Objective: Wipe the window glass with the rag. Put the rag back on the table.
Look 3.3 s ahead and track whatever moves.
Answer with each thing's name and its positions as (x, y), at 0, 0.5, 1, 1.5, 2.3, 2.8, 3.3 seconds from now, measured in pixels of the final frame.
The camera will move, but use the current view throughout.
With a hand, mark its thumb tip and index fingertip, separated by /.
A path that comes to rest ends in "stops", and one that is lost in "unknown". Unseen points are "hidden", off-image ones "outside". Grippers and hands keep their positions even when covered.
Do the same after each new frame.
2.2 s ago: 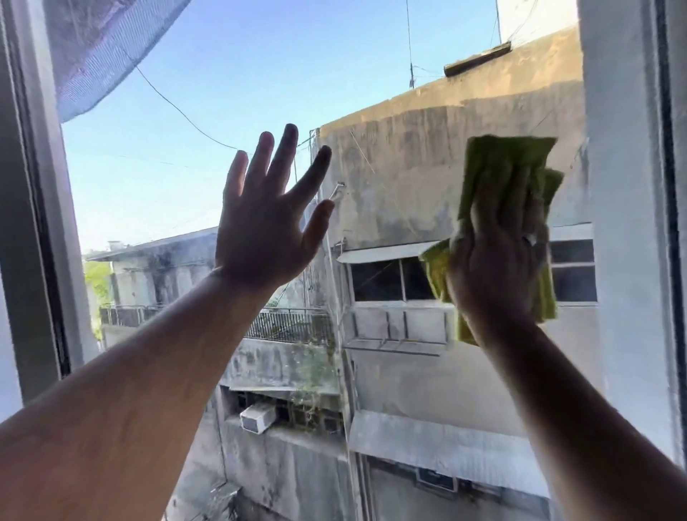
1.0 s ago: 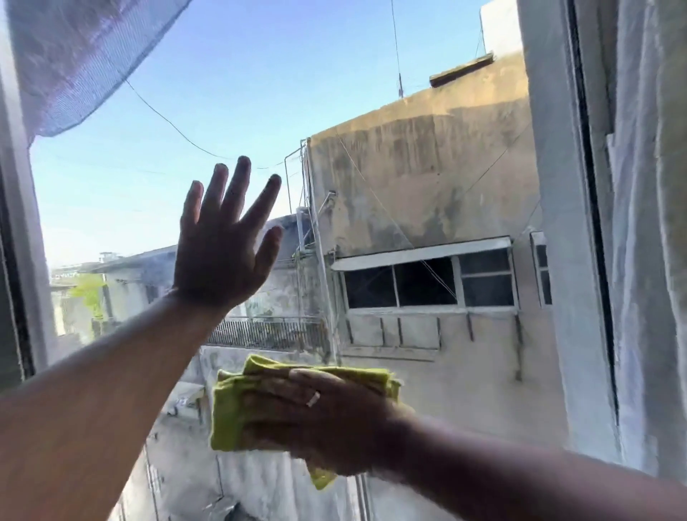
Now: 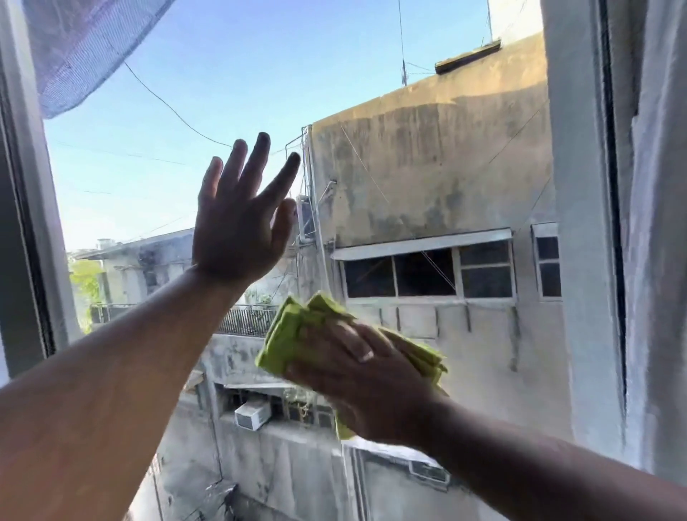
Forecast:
yellow-green rag: (346, 360) (375, 301) (353, 362) (388, 211) (398, 334) (397, 357) (389, 376)
left hand: (285, 197)/(286, 156) (282, 199)/(284, 158) (280, 198)/(283, 157) (278, 195)/(282, 155) (275, 201)/(282, 160) (303, 255)/(293, 217) (358, 370)/(350, 362)
right hand: (334, 379)/(292, 353) (364, 325)/(316, 289) (346, 377)/(290, 360) (364, 229)/(345, 170) (399, 353)/(346, 340) (402, 403)/(351, 368) (406, 397)/(429, 348)

